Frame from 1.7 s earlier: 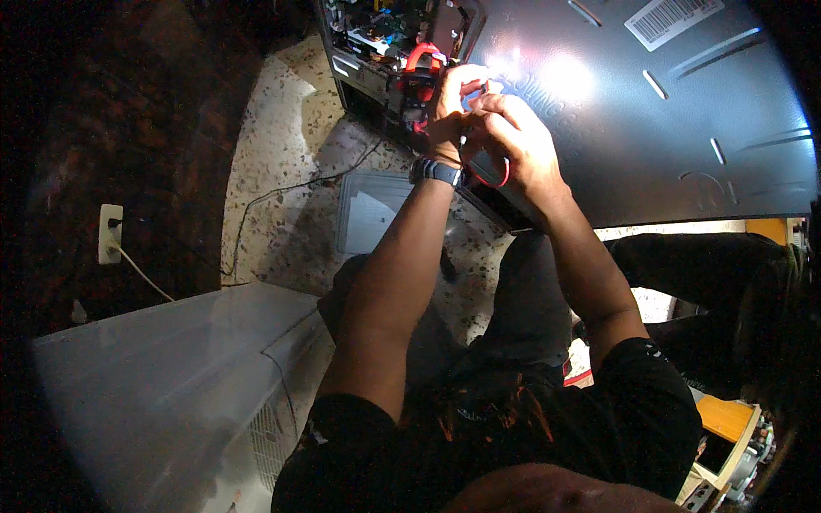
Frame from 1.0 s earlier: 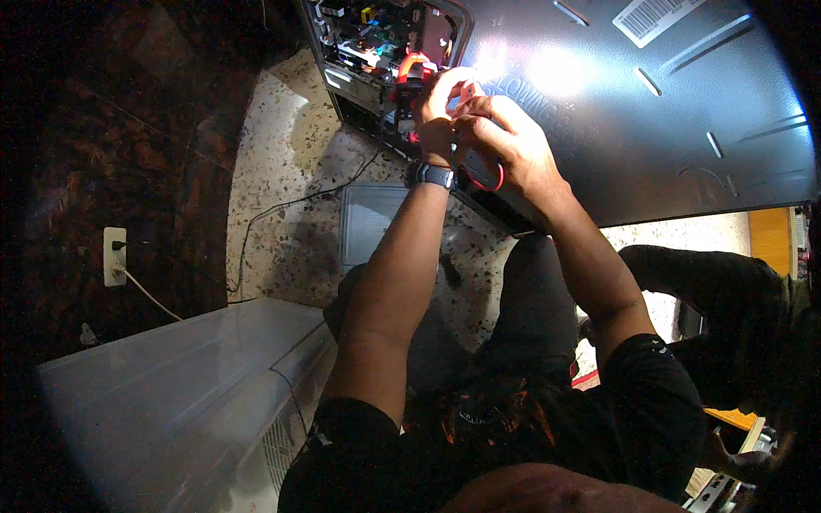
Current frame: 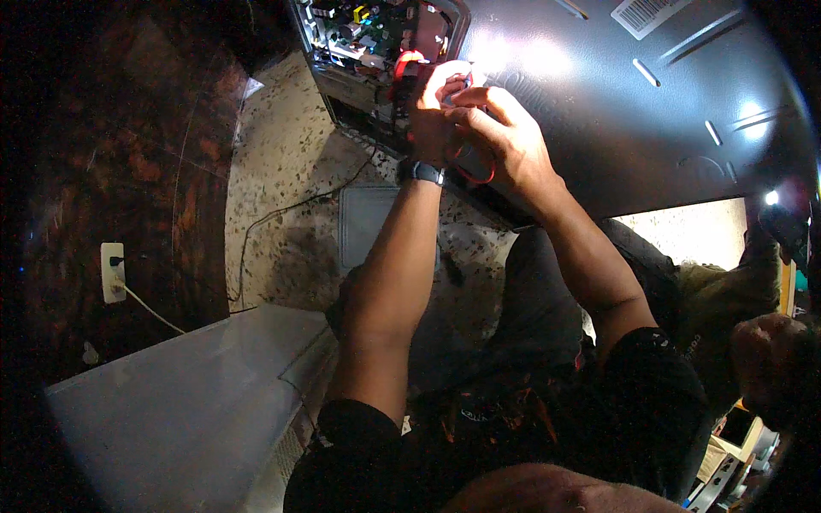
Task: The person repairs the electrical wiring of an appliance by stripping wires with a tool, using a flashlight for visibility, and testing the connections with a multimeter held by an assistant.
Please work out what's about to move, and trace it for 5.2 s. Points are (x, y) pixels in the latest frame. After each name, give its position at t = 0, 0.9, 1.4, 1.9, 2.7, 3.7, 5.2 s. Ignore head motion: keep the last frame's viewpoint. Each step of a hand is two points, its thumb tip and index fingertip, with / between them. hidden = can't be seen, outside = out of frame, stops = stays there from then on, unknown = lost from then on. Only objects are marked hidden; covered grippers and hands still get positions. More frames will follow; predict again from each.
red multimeter test probe: (463, 97) (478, 95) (482, 102) (485, 108) (491, 106) (530, 115) hidden
black multimeter test probe: (452, 95) (458, 92) (453, 99) (448, 106) (460, 109) (465, 102) (471, 93)
left hand: (475, 88)/(466, 66) (473, 94)/(470, 70) (478, 105)/(463, 71) (472, 92)/(470, 79) (473, 95)/(477, 79) (481, 91)/(477, 76) (488, 88)/(483, 72)
right hand: (465, 132)/(455, 113) (458, 139)/(453, 110) (456, 130)/(448, 107) (479, 131)/(481, 102) (484, 123)/(486, 93) (529, 110)/(522, 91) (400, 107)/(412, 112)

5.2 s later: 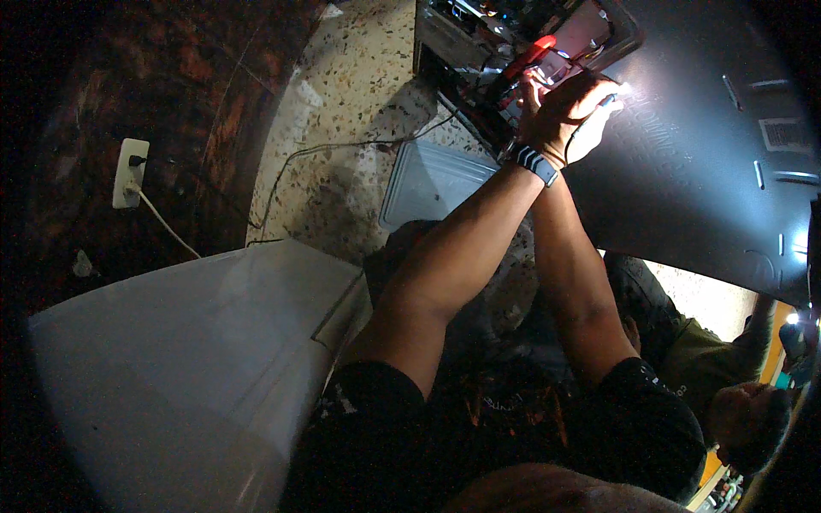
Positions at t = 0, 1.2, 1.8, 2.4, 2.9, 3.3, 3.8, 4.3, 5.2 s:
red multimeter test probe: hidden hidden hidden hidden hidden hidden hidden (614, 176) (645, 127)
red and black clamp meter: (513, 76) (504, 75) (508, 73) (512, 72) (517, 75) (516, 76) (531, 83) stops
left hand: (616, 108)/(618, 92) (617, 103)/(620, 92) (614, 107)/(617, 95) (612, 109)/(616, 93) (609, 107)/(614, 95) (606, 103)/(611, 91) (608, 103)/(611, 92) (603, 96)/(605, 88) (617, 98)/(611, 88)
right hand: (512, 85)/(517, 93) (509, 77)/(513, 85) (514, 80)/(514, 86) (518, 81)/(515, 85) (521, 81)/(516, 84) (520, 80)/(514, 81) (569, 130)/(555, 121) (602, 165)/(602, 173) (647, 118)/(656, 101)

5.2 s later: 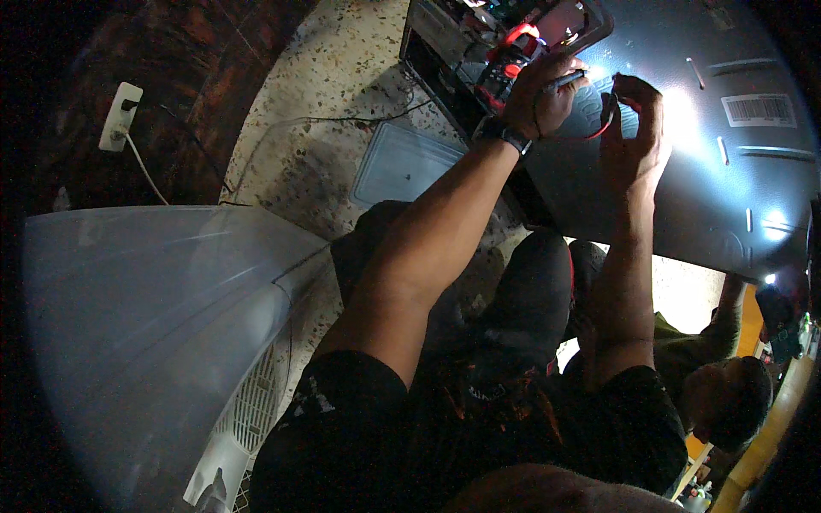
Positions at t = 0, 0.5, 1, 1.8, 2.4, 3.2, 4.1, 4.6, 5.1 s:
red multimeter test probe: (612, 103) (611, 102) (593, 115) (594, 108) (595, 105) (593, 104) (578, 108) (592, 112) (591, 109)
black multimeter test probe: (566, 80) (567, 82) (564, 83) (563, 84) (567, 87) (568, 92) (548, 82) (564, 87) (563, 86)
left hand: (588, 80)/(583, 72) (584, 82)/(586, 72) (578, 82)/(582, 71) (576, 83)/(584, 71) (574, 84)/(586, 69) (576, 84)/(587, 69) (562, 75)/(570, 62) (572, 83)/(583, 70) (571, 83)/(585, 71)
right hand: (614, 96)/(622, 80) (609, 97)/(616, 89) (583, 112)/(595, 111) (587, 103)/(601, 102) (586, 95)/(598, 102) (587, 101)/(598, 102) (577, 105)/(584, 107) (585, 106)/(598, 108) (585, 105)/(596, 106)

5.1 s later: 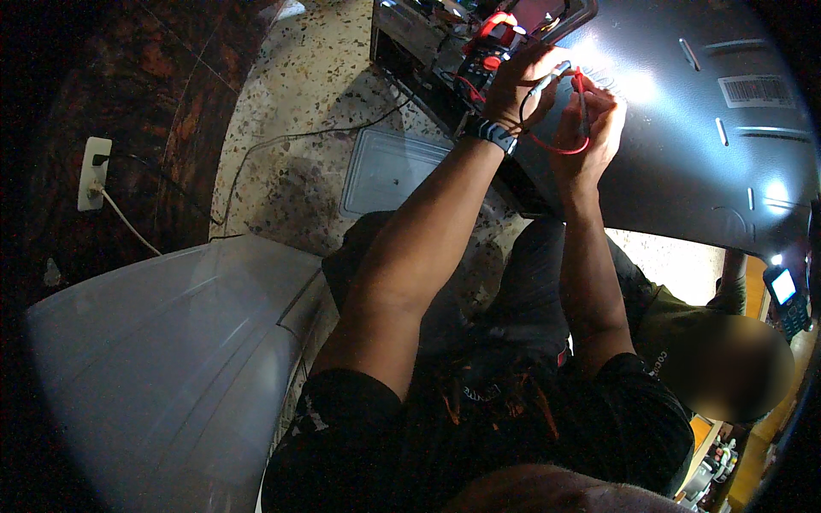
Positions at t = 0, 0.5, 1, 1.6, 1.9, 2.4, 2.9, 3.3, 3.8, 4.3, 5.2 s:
right hand: (575, 96)/(588, 96) (575, 97)/(589, 94) (559, 93)/(586, 88) (575, 91)/(588, 90) (574, 92)/(590, 87) (574, 92)/(589, 88) (575, 100)/(590, 99) (574, 96)/(589, 98) (574, 95)/(589, 95) (555, 92)/(588, 87) (571, 91)/(589, 89)

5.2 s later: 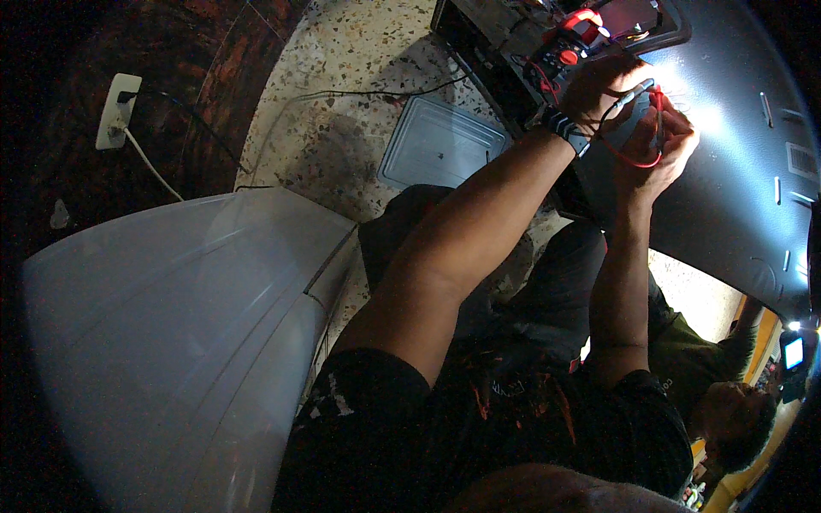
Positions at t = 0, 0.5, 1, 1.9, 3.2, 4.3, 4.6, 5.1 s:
black multimeter test probe: (632, 94) (631, 94) (625, 84) (627, 88) (628, 86) (621, 72) (616, 70) (607, 68)
left hand: (645, 83)/(656, 72) (643, 83)/(655, 72) (639, 82)/(648, 72) (637, 82)/(650, 70) (640, 87)/(647, 70) (635, 76)/(644, 66) (636, 75)/(647, 67) (629, 71)/(635, 62)

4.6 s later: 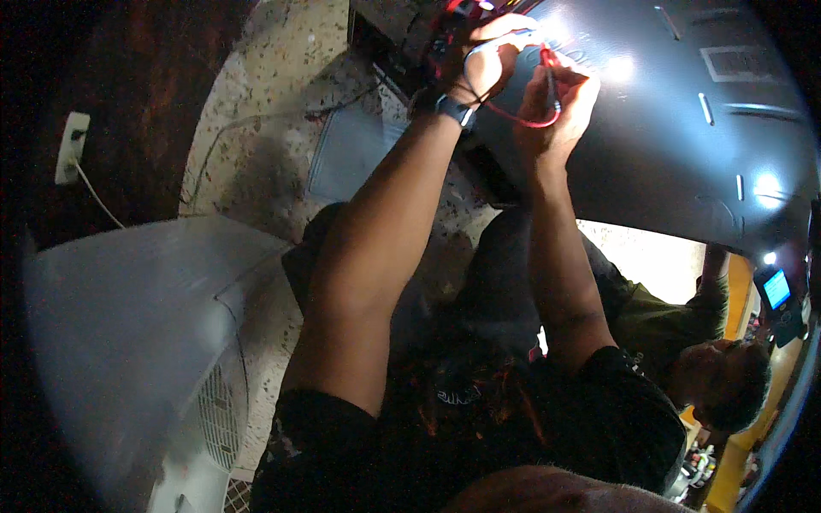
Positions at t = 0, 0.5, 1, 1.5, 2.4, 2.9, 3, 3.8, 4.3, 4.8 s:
red multimeter test probe: (550, 76) (540, 74) (540, 75) (545, 74) (553, 68) (549, 64) (551, 64) (567, 64) (568, 71) (563, 62)
black multimeter test probe: (505, 40) (494, 39) (494, 41) (498, 51) (525, 51) (522, 47) (518, 52) (527, 52) (527, 54) (519, 51)
left hand: (527, 40)/(538, 29) (519, 37)/(525, 28) (521, 39)/(530, 30) (529, 51)/(537, 35) (538, 54)/(545, 38) (535, 50)/(544, 41) (534, 52)/(542, 43) (541, 51)/(550, 37) (541, 51)/(548, 39) (533, 49)/(538, 37)
right hand: (538, 68)/(556, 67) (531, 76)/(549, 66) (528, 79)/(552, 62) (532, 66)/(550, 64) (540, 58)/(555, 64) (544, 57)/(562, 56) (543, 57)/(561, 54) (555, 57)/(570, 57) (559, 63)/(572, 60) (557, 56)/(570, 51)

